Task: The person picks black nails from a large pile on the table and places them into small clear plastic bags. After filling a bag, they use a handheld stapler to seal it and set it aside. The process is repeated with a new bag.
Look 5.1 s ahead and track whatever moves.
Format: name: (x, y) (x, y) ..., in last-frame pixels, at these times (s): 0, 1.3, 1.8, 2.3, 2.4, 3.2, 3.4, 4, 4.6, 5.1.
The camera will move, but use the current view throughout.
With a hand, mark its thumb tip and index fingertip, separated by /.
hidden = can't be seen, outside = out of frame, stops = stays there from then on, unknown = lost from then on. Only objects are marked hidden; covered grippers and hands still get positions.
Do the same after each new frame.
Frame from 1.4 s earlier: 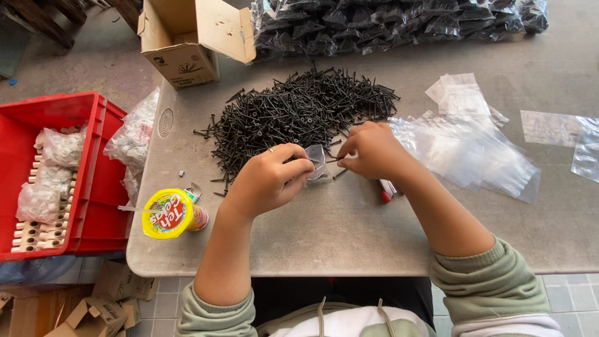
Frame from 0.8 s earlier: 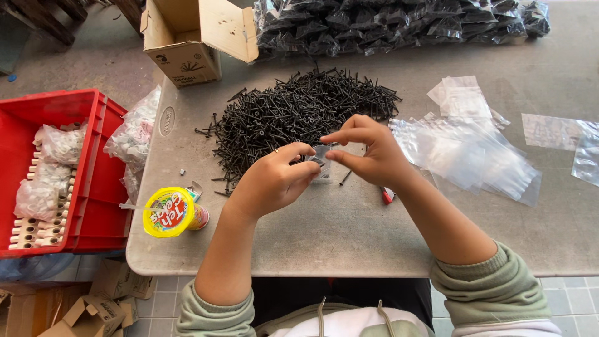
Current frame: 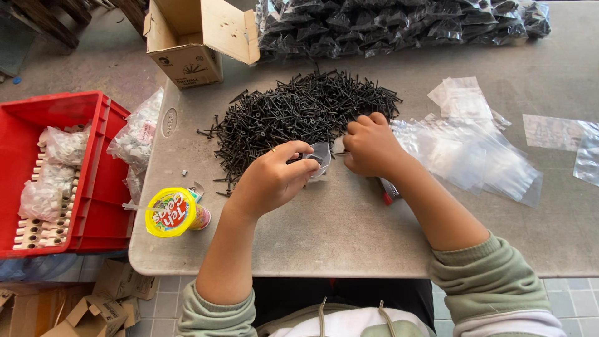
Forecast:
small clear plastic bag: (319, 161) (319, 159) (326, 165) (317, 153) (318, 154) (327, 163) (313, 150) (312, 151) (327, 158) (312, 151)
black nail: hidden (349, 156) (335, 155) hidden hidden hidden hidden hidden hidden hidden
left hand: (310, 169)/(314, 170) (310, 168)/(314, 170) (318, 173)/(323, 174) (310, 164)/(313, 166) (310, 164)/(313, 166) (319, 170)/(323, 172) (303, 161)/(306, 163) (304, 157)/(307, 160) (319, 167)/(322, 170) (305, 158)/(308, 160)
right hand: (349, 154)/(354, 147) (354, 161)/(355, 157) (338, 156)/(339, 150) (341, 168)/(352, 160) (346, 169)/(352, 166) (343, 153)/(340, 141) (353, 177)/(351, 169) (332, 157)/(335, 155) (344, 138)/(343, 132) (352, 163)/(354, 159)

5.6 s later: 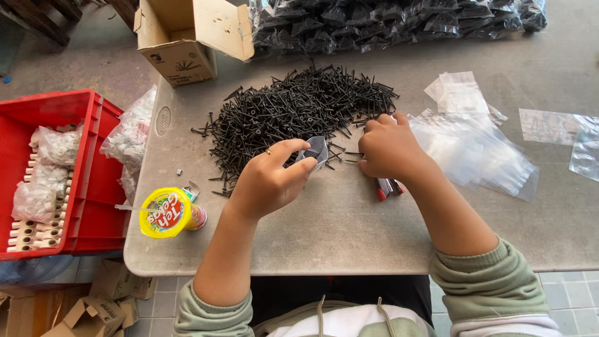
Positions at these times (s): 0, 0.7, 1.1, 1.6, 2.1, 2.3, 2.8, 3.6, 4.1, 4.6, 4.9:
small clear plastic bag: (315, 154) (324, 161) (327, 168) (323, 166) (324, 166) (326, 165) (325, 161) (323, 163) (320, 166) (310, 169) (322, 170)
black nail: (354, 154) (331, 144) hidden hidden hidden hidden hidden hidden hidden hidden hidden
left hand: (307, 162)/(311, 165) (317, 171)/(325, 171) (317, 173)/(320, 172) (315, 174)/(317, 172) (312, 173)/(321, 173) (312, 172)/(321, 174) (315, 170)/(322, 173) (308, 173)/(315, 173) (308, 169)/(312, 169) (296, 165)/(294, 172) (310, 173)/(311, 175)
right hand: (363, 166)/(367, 155) (337, 150)/(338, 147) (367, 130)/(370, 129) (352, 159)/(354, 155) (340, 150)/(347, 150) (338, 152)/(341, 151) (350, 136)/(342, 132) (333, 144)/(337, 141) (336, 179)/(331, 165) (324, 169)/(328, 155) (343, 159)/(347, 156)

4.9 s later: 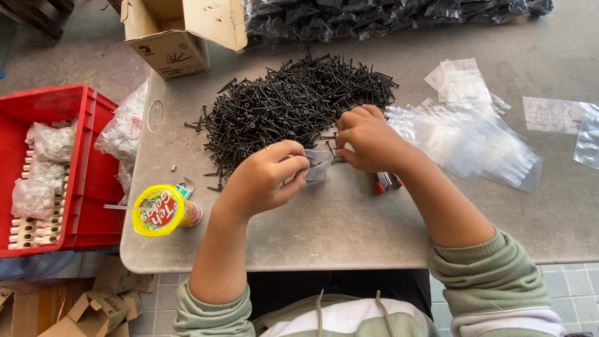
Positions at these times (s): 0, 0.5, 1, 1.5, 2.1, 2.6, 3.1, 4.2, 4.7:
small clear plastic bag: (317, 165) (321, 170) (323, 167) (319, 164) (320, 164) (320, 164) (320, 162) (319, 163) (289, 153)
left hand: (305, 168)/(306, 170) (308, 171)/(312, 169) (311, 170)/(315, 170) (304, 170)/(307, 170) (306, 172)/(308, 175) (306, 171)/(308, 173) (309, 170)/(310, 171) (306, 170)/(309, 172) (276, 163)/(278, 164)
right hand: (340, 153)/(344, 150) (344, 156)/(344, 149) (328, 157)/(326, 150) (345, 160)/(350, 156) (327, 153)/(328, 151) (332, 147)/(345, 143) (323, 153)/(324, 140) (335, 132)/(338, 130) (318, 151)/(324, 138)

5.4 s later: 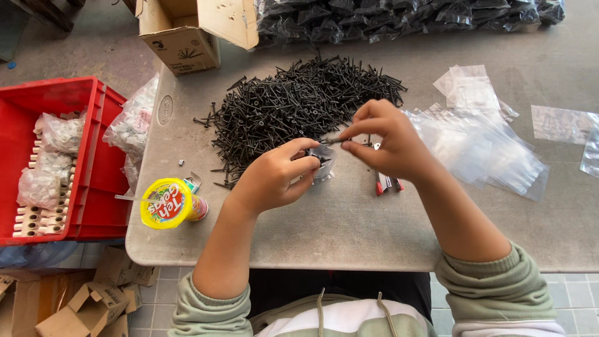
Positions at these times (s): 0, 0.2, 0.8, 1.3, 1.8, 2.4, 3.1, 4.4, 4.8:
small clear plastic bag: (320, 163) (320, 163) (317, 160) (321, 161) (318, 161) (317, 161) (319, 161) (316, 160) (322, 183)
left hand: (312, 170)/(315, 168) (311, 168)/(314, 167) (306, 165)/(309, 164) (312, 170)/(316, 169) (306, 167)/(309, 168) (306, 167)/(306, 169) (308, 167)/(309, 169) (306, 166)/(302, 172) (313, 182)/(311, 185)
right hand: (344, 145)/(342, 140) (342, 145)/(339, 139) (336, 146)/(340, 145) (347, 140)/(350, 137) (335, 142)/(335, 136) (352, 182)/(352, 179) (336, 134)/(335, 135) (330, 151)/(329, 148) (341, 185)/(349, 188)

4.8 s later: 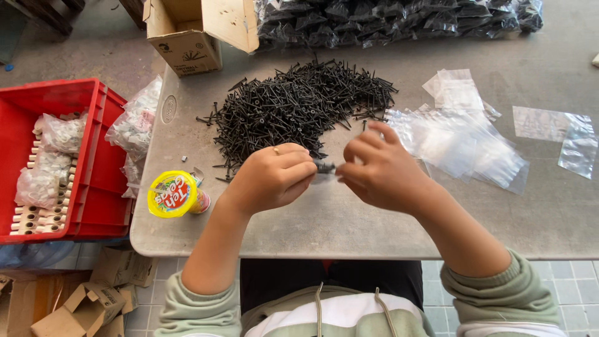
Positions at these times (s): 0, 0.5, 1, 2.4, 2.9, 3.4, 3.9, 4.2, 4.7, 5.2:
small clear plastic bag: (323, 171) (327, 187) (325, 194) (326, 187) (321, 196) (319, 190) (322, 189) (320, 196) (315, 192) (307, 187)
left hand: (315, 169)/(313, 173) (315, 189)/(312, 181) (318, 193)/(317, 192) (325, 202)/(327, 184) (327, 202)/(322, 188) (324, 201)/(321, 189) (323, 205)/(322, 184) (320, 199)/(309, 186) (299, 189)/(301, 183) (288, 182)/(286, 175)
right hand: (340, 175)/(349, 177) (343, 189)/(344, 185) (338, 197)/(334, 176) (332, 199)/(321, 169) (325, 211)/(301, 174) (307, 206)/(300, 162) (342, 193)/(336, 183) (329, 190)/(332, 189) (336, 180)/(342, 184) (325, 180)/(321, 176)

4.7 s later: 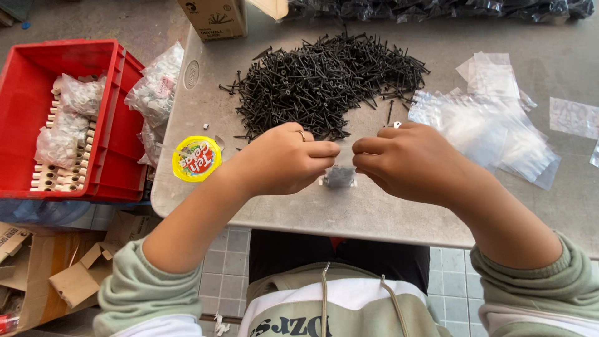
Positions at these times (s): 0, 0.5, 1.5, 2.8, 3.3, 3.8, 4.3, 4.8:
small clear plastic bag: (341, 171) (332, 166) (317, 134) (344, 127) stops
left hand: (325, 167)/(326, 162) (312, 161)/(312, 153) (303, 135)/(295, 144) (335, 128)/(339, 130) (335, 129)/(340, 131) (334, 131)/(338, 133) stops
right hand: (362, 161)/(368, 165) (351, 160)/(347, 156) (345, 128)/(349, 115) (377, 131)/(374, 125) (366, 133)/(368, 127) (357, 134)/(360, 132) (370, 112)/(372, 101) (374, 143)/(370, 137)

